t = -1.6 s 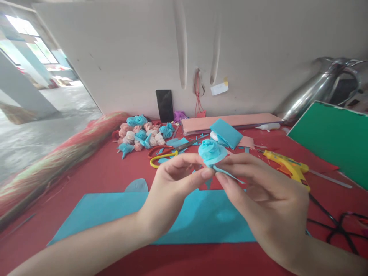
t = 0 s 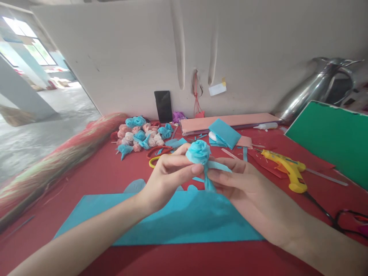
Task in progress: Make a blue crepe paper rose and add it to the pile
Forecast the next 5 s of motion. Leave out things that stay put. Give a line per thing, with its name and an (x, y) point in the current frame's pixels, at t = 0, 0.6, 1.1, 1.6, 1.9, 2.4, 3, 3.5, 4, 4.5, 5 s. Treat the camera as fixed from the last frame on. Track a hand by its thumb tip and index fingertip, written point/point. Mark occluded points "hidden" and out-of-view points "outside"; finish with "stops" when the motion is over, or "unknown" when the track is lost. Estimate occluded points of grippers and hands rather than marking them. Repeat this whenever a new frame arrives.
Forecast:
blue crepe paper rose: (200, 156) (197, 152) (206, 154) (202, 152) (205, 152) (205, 155) (205, 154) (207, 160) (202, 161) (206, 161) (208, 155)
left hand: (202, 166)/(206, 175) (200, 162)/(202, 170) (207, 164)/(211, 184) (205, 164)/(209, 183) (206, 166)/(208, 182) (207, 166)/(210, 199) (204, 166)/(207, 194) (206, 172)/(210, 204) (203, 170)/(207, 193) (205, 170)/(218, 187) (207, 163)/(204, 191)
right hand: (203, 170)/(200, 165) (198, 171)/(193, 165) (204, 167)/(207, 187) (202, 172)/(201, 186) (205, 173)/(199, 191) (206, 173)/(200, 197) (203, 173)/(204, 200) (202, 179)/(207, 209) (203, 178)/(207, 202) (203, 182)/(207, 204) (205, 175)/(214, 203)

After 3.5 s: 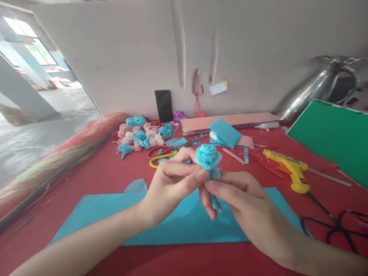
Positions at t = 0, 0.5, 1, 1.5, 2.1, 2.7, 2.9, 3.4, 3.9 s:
blue crepe paper rose: (209, 160) (204, 161) (207, 162) (209, 156) (202, 150) (204, 152) (199, 149) (197, 165) (199, 185)
yellow hot glue gun: (290, 167) (290, 167) (290, 167) (290, 167) (290, 167) (290, 167) (290, 167) (290, 165) (296, 162)
left hand: (207, 172)/(211, 205) (205, 171)/(208, 194) (207, 171)/(220, 188) (209, 164)/(206, 192) (202, 156)/(202, 178) (203, 157)/(198, 185) (198, 152)/(188, 175) (197, 167)/(188, 186) (196, 187)/(191, 203)
right hand: (204, 180)/(209, 211) (204, 179)/(209, 203) (205, 183)/(209, 206) (206, 175)/(215, 204) (201, 166)/(210, 184) (202, 163)/(210, 186) (200, 158)/(204, 176) (280, 156)/(282, 153) (286, 163)/(285, 163)

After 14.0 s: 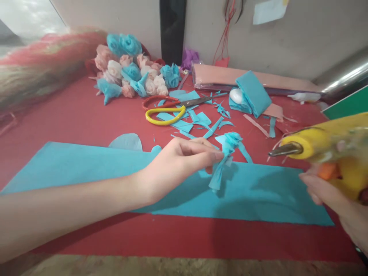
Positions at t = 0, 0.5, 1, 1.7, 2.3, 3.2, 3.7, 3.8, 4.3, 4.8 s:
blue crepe paper rose: (228, 148) (221, 115) (204, 67) hidden hidden hidden hidden hidden hidden hidden
left hand: (222, 155)/(209, 178) (213, 122)/(206, 145) (197, 84)/(195, 108) unknown

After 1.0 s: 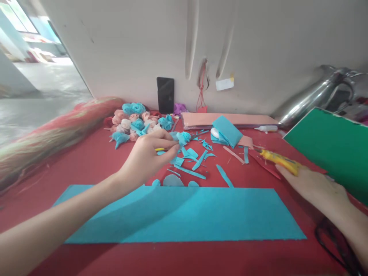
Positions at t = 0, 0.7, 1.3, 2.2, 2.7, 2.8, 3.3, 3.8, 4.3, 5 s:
blue crepe paper rose: (182, 139) (193, 150) (198, 158) (199, 160) (198, 156) (198, 158) (202, 162) (203, 163) (202, 164) (200, 165)
yellow hot glue gun: (289, 164) (287, 172) stops
left hand: (179, 147)/(179, 159) (189, 158)/(186, 185) (197, 167)/(197, 193) (198, 171)/(201, 188) (200, 168)/(198, 183) (201, 169)/(202, 181) (206, 176)/(205, 181) (203, 178)/(210, 178) (203, 176)/(206, 170) (205, 183)/(207, 182)

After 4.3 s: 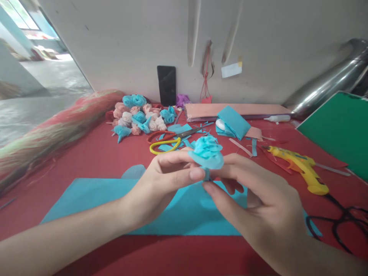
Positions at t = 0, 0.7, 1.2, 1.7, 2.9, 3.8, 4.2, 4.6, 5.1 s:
blue crepe paper rose: (207, 155) (205, 157) (206, 150) (200, 153) (207, 157) (208, 162) (208, 178) (196, 149) (200, 157)
left hand: (208, 169)/(212, 162) (211, 177)/(213, 176) (204, 170)/(210, 182) (209, 170)/(212, 174) (209, 172)/(209, 195) (207, 174)/(210, 177) (205, 174)/(214, 177) (202, 160)/(199, 174) (205, 166)/(206, 173)
right hand: (207, 181)/(209, 185) (210, 180)/(220, 191) (205, 181)/(206, 196) (199, 181)/(201, 192) (205, 181)/(201, 210) (202, 179)/(191, 189) (201, 172)/(193, 180) (206, 166)/(200, 170) (194, 175)/(193, 179)

